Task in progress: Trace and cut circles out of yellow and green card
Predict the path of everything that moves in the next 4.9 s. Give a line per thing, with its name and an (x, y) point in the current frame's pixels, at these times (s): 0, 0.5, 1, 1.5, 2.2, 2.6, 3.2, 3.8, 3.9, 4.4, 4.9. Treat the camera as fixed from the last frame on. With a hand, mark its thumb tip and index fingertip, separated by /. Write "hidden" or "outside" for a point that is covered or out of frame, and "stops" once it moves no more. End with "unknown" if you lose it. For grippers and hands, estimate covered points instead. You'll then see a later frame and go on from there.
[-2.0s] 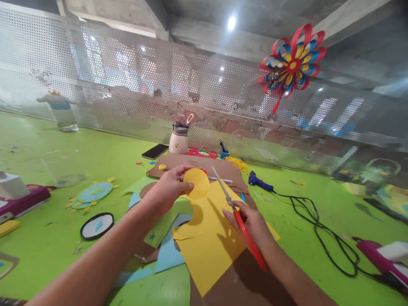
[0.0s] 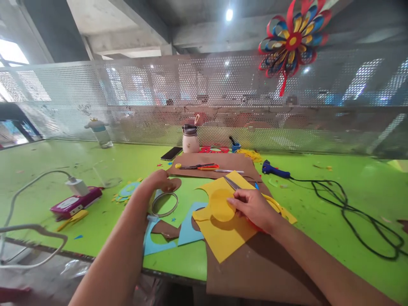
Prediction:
yellow card circle: (222, 205) (223, 204) (225, 201) (228, 193) (229, 190) (224, 207) (227, 194) (228, 194) (228, 193) stops
brown card circle: (174, 184) (173, 185) (174, 172) (198, 169) (214, 177) (218, 179) (215, 187) (216, 187) hidden hidden hidden
left hand: (176, 180)/(175, 177) (175, 182)/(174, 179) (178, 169)/(174, 168) (201, 169)/(204, 165) (215, 178)/(217, 181) (214, 177)/(215, 180) (220, 182)/(229, 184) (223, 180)/(232, 185) (227, 184)/(234, 186) (231, 189)/(234, 188) (229, 188)/(234, 187)
right hand: (227, 200)/(235, 208) (229, 198)/(237, 207) (229, 195)/(236, 205) (234, 186)/(238, 196) (236, 183)/(239, 194) (228, 196)/(233, 206) (232, 187)/(238, 195) (232, 185)/(239, 195) (232, 186)/(239, 195) (237, 180)/(240, 186) (232, 187)/(236, 194)

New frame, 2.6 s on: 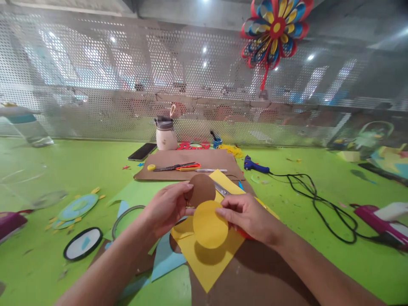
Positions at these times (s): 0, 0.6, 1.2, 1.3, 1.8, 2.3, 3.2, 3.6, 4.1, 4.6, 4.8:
yellow card circle: (210, 224) (213, 206) (214, 205) (214, 205) (213, 203) (212, 202) stops
brown card circle: (201, 190) (198, 198) (200, 199) hidden hidden hidden hidden hidden hidden hidden hidden
left hand: (196, 187)/(198, 190) (204, 192)/(214, 192) (207, 190)/(219, 193) (213, 195)/(221, 196) (218, 202)/(221, 198) (215, 199)/(220, 196) (213, 198)/(220, 194) (213, 197)/(220, 193) (214, 196)/(219, 197) (211, 196)/(217, 195) (213, 197)/(216, 198)
right hand: (215, 210)/(221, 220) (219, 197)/(225, 205) (218, 195)/(226, 205) (218, 195)/(226, 204) (224, 189)/(227, 193) (218, 197)/(223, 204) (219, 197)/(222, 204) (218, 199)/(224, 207) (218, 199)/(225, 207) (221, 192)/(222, 209) (216, 199)/(223, 212)

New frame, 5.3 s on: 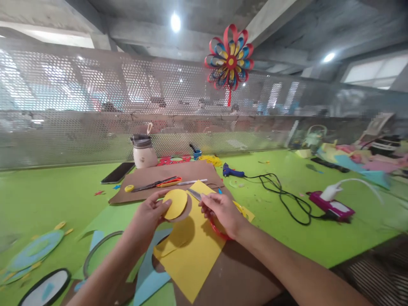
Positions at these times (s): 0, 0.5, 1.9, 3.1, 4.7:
yellow card circle: (175, 204) (192, 237) (168, 229) stops
blue hot glue gun: (231, 172) (228, 170) (226, 212) (228, 223) (219, 237)
left hand: (180, 199)/(175, 193) (197, 231)/(188, 228) (199, 295)/(199, 285) (197, 284)/(204, 277) (190, 285)/(203, 281)
right hand: (201, 194)/(201, 208) (226, 167)/(226, 165) (231, 224)/(234, 229) (230, 235)/(240, 235) (220, 251)/(238, 251)

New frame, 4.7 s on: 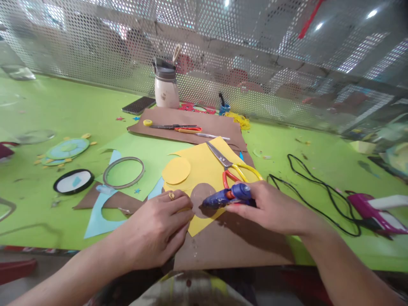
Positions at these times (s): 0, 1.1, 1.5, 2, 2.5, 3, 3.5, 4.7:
yellow card circle: (177, 171) (177, 171) (177, 171) (177, 171) (177, 171) (177, 171) (175, 172) (206, 199)
blue hot glue gun: (231, 196) (238, 190) (243, 191) (271, 143) (263, 147) (266, 151) stops
left hand: (189, 223)/(202, 224) (187, 223)/(202, 223) (184, 223)/(200, 225) (184, 221)/(198, 226) (181, 218)/(192, 226) (168, 201)/(178, 203) (152, 174)/(152, 161) (198, 196)/(190, 207)
right hand: (227, 207)/(246, 214) (236, 201)/(251, 206) (240, 200)/(254, 205) (266, 149)/(266, 148) (263, 150)/(264, 144) (195, 161)/(196, 156) (171, 166)/(170, 158) (214, 187)/(212, 176)

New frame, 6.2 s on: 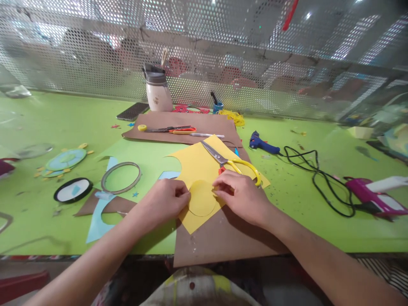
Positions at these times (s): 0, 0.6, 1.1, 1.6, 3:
yellow card circle: (202, 198) (201, 198) (203, 197) (202, 198) (212, 187)
left hand: (190, 196)/(185, 206) (183, 191)/(184, 193) (197, 190)/(189, 182) (201, 191)/(189, 179) (209, 180)/(201, 163)
right hand: (218, 190)/(214, 190) (216, 198)/(214, 201) (215, 196)/(214, 203) (217, 196)/(215, 203) (218, 180)/(223, 191)

